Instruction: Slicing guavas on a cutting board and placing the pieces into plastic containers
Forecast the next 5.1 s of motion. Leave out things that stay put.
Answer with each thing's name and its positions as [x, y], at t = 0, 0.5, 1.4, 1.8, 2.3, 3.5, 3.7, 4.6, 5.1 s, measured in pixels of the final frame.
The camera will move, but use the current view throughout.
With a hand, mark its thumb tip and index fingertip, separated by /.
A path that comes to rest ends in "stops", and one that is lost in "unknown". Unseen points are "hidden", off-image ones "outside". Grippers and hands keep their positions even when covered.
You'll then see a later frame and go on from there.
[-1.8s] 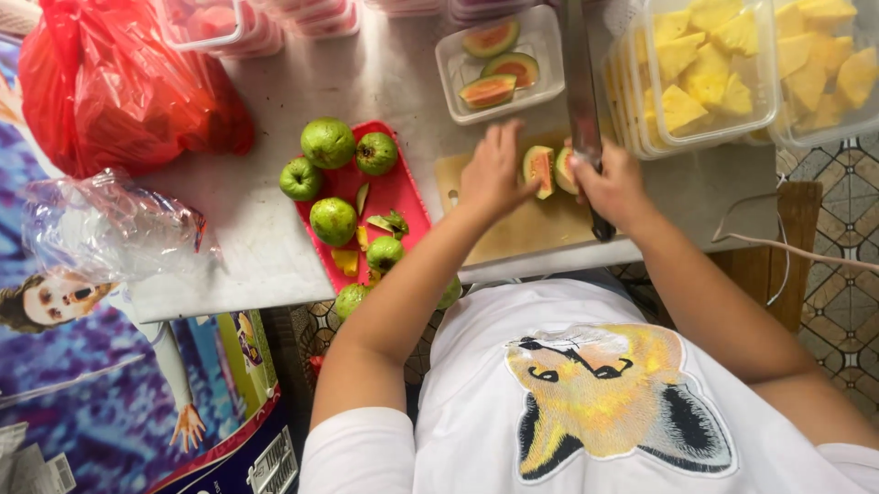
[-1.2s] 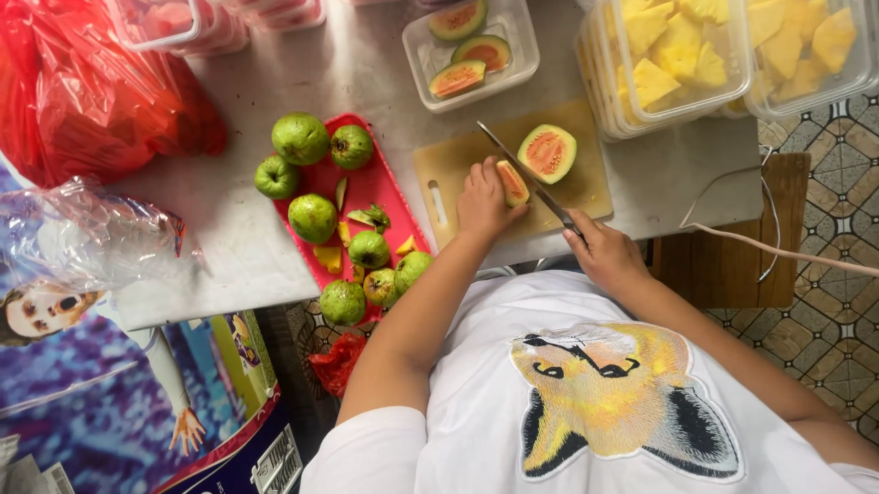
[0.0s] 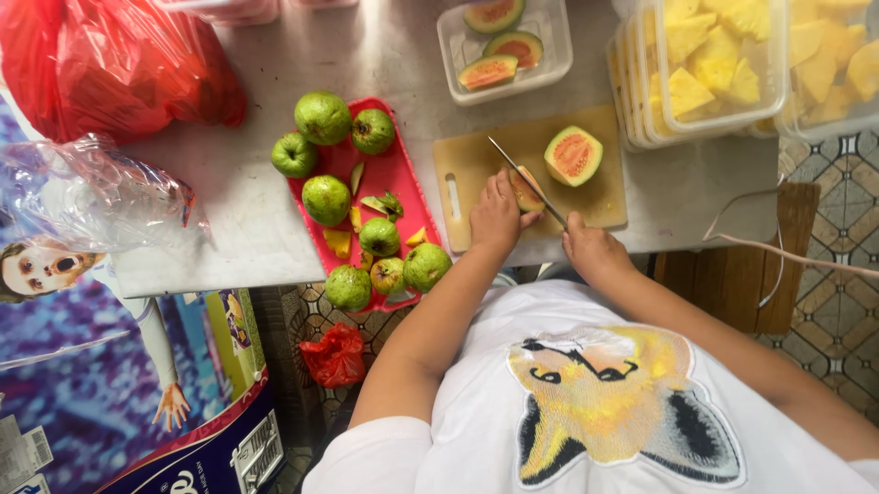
kitchen knife with black handle: [532, 187] [524, 182] [524, 186] [513, 181] [547, 213] [570, 68] [563, 65] [620, 185] [620, 202]
pink-fleshed guava piece: [526, 189] [523, 184] [525, 184] [523, 187] [522, 189] [536, 48] [523, 41] [520, 50] [520, 50]
left hand: [539, 219]/[503, 169] [536, 220]/[498, 176] [537, 220]/[498, 177] [537, 219]/[499, 177] [541, 227]/[491, 167] [523, 86]/[542, 11] [488, 64]/outside [503, 27]/[498, 24] [545, 178]/[562, 129]
right hand: [564, 235]/[575, 232] [558, 231]/[570, 226] [557, 234]/[568, 230] [544, 224]/[555, 219] [551, 233]/[565, 206] [552, 88]/[545, 53] [562, 100]/[546, 62] [624, 242]/[617, 228] [627, 264]/[636, 236]

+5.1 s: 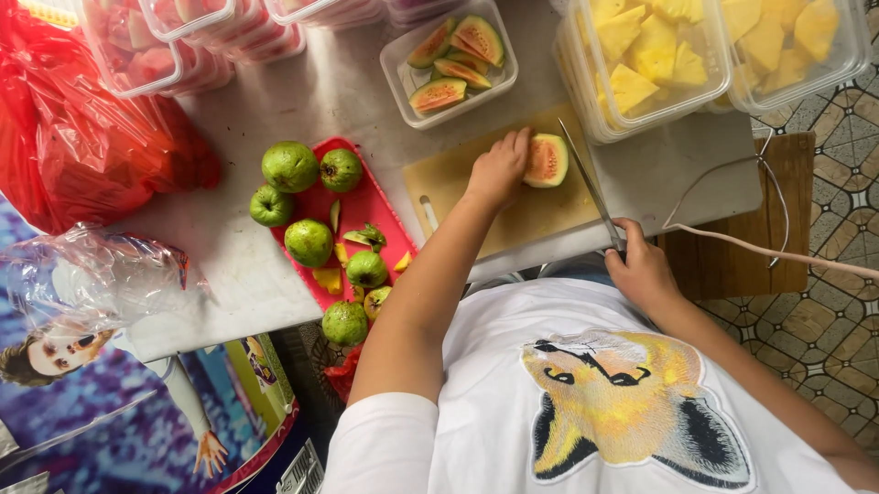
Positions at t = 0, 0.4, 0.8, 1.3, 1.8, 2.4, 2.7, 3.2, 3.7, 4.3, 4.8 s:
kitchen knife with black handle: [593, 192] [582, 189] [541, 193] [537, 196] [525, 195] [507, 181] [504, 198] [497, 199] [486, 187] [515, 169] [576, 178]
pink-fleshed guava half: [544, 161] [538, 159] [512, 186] [516, 184] [515, 184] [526, 176] stops
guava wedge with green rind: hidden hidden hidden hidden hidden [500, 196] [491, 202] [494, 200] [487, 204] stops
thin guava slice: hidden hidden hidden hidden hidden hidden hidden hidden hidden [499, 188] [497, 168]
left hand: [517, 179]/[524, 128] [543, 199]/[509, 144] [522, 220]/[481, 175] [525, 215]/[485, 173] [523, 215]/[483, 176] [524, 217]/[480, 179] [517, 218]/[470, 183] [514, 220]/[469, 186] [512, 223]/[464, 185] [521, 224]/[464, 170] [520, 195]/[471, 147]
right hand: [611, 254]/[616, 223] [601, 245]/[601, 218] [585, 244]/[580, 218] [578, 244]/[587, 233] [566, 241]/[580, 239] [543, 222]/[557, 218] [546, 242]/[560, 235] [546, 244]/[554, 239] [527, 226]/[532, 209] [554, 221]/[568, 213] [595, 236]/[609, 228]

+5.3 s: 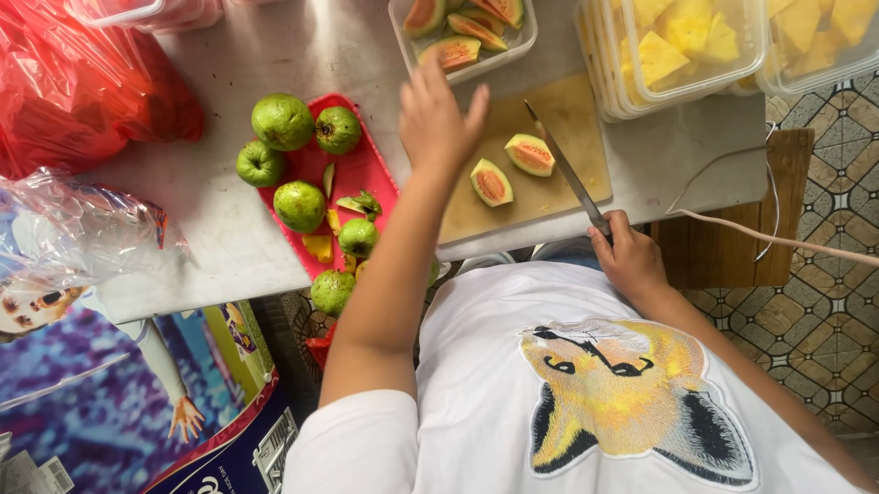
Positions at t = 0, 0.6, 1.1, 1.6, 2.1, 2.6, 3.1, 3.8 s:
kitchen knife with black handle: [571, 176] [573, 161] [569, 163] [568, 136] [568, 136] [535, 191] [517, 190] [506, 179]
left hand: [482, 87]/[438, 52] [505, 211]/[463, 164] [506, 210]/[466, 166] [493, 220]/[454, 172] [499, 218]/[457, 172] [505, 204]/[469, 161] [503, 201]/[470, 163] [500, 199]/[470, 170]
right hand: [592, 233]/[607, 226] [595, 218]/[607, 205] [589, 220]/[603, 207] [585, 195]/[597, 166] [588, 206]/[603, 176] [576, 243]/[577, 220] [566, 241]/[566, 220] [547, 227]/[560, 213]

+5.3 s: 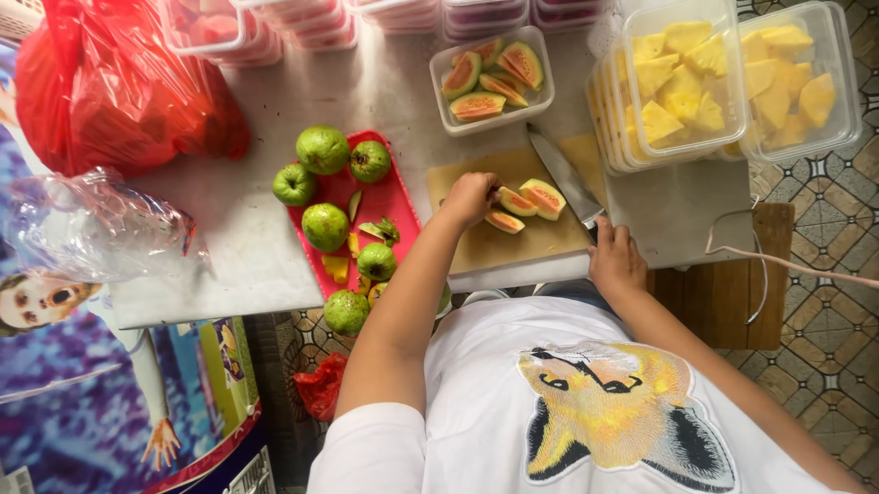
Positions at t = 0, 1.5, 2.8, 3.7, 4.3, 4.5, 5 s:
kitchen knife with black handle: [569, 185] [588, 203] stops
clear plastic container of guava wedges: [492, 81] [488, 81] [566, 83] [760, 82] [771, 83] [764, 85] [762, 84]
clear plastic lid: hidden hidden hidden [872, 93] [809, 93] [798, 71] [788, 70]
small guava wedge: [515, 202] [464, 73] hidden hidden hidden hidden hidden
left hand: [500, 196]/[498, 190] [443, 102]/[431, 100] [489, 87]/[488, 81] outside outside [769, 1]/outside [729, 24]/[731, 7]
right hand: [593, 249]/[600, 219] outside outside outside [853, 20]/[848, 16] [859, 16]/[850, 18] [840, 16]/[835, 5]

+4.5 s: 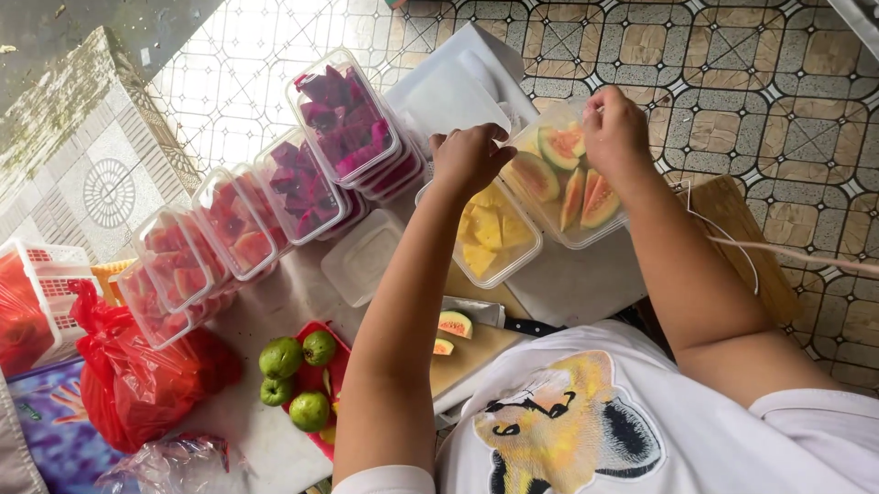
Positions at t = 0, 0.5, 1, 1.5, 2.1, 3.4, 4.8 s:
guava wedge with green rind: [442, 347] [442, 347] [442, 347] [442, 347] [442, 347] [442, 347] [376, 297]
left hand: [510, 150]/[503, 142] [501, 165]/[498, 150] [480, 161]/[498, 155] [488, 153]/[498, 157] [546, 176]/[522, 118] [608, 259]/[566, 154] [397, 300]/[347, 290]
right hand: [595, 112]/[592, 113] [575, 126]/[568, 119] [569, 120]/[563, 117] [552, 110]/[550, 117] [559, 97]/[566, 112] [588, 148]/[588, 151] [537, 330]/[526, 302]

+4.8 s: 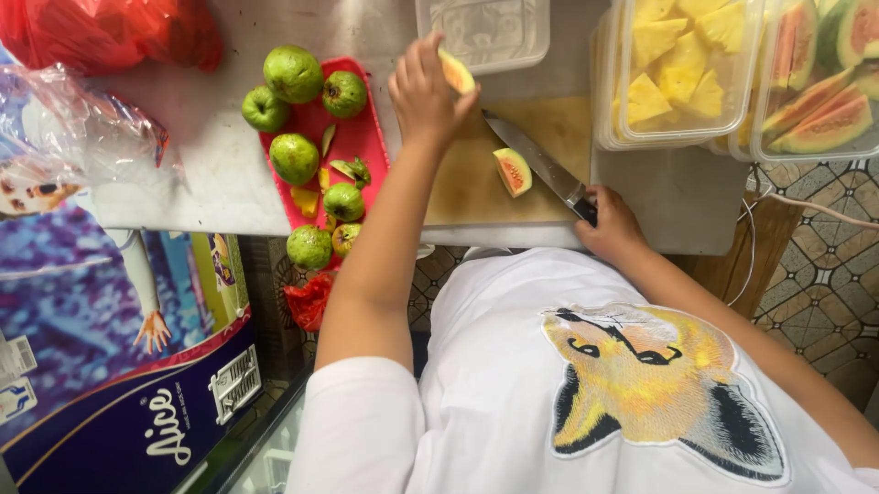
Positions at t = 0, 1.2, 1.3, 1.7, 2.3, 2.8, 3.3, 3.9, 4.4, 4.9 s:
kitchen knife with black handle: [547, 169] [550, 183] [549, 183] [534, 178] [514, 157] [563, 152] [603, 167] [607, 168] [604, 165] [599, 163]
pink-fleshed guava half: [512, 172] [522, 158] [523, 158] [521, 159] [518, 157] [530, 158] [541, 154] [539, 155] [504, 131] [484, 63]
guava wedge with green rind: [456, 73] [510, 22] stops
left hand: [472, 95]/[437, 35] [537, 190]/[497, 142] [537, 190]/[498, 143] [530, 193]/[494, 147] [536, 190]/[491, 148] [546, 182]/[512, 120] [553, 170]/[521, 118] [555, 167]/[518, 122] [517, 151]/[494, 107] [501, 82]/[472, 34]
right hand: [583, 222]/[590, 189] [586, 233]/[599, 224] [586, 233]/[599, 224] [573, 229]/[591, 227] [547, 200]/[566, 194] [591, 214]/[603, 207] [621, 225]/[637, 222] [623, 224]/[639, 221] [622, 220]/[639, 217] [618, 219]/[638, 212]

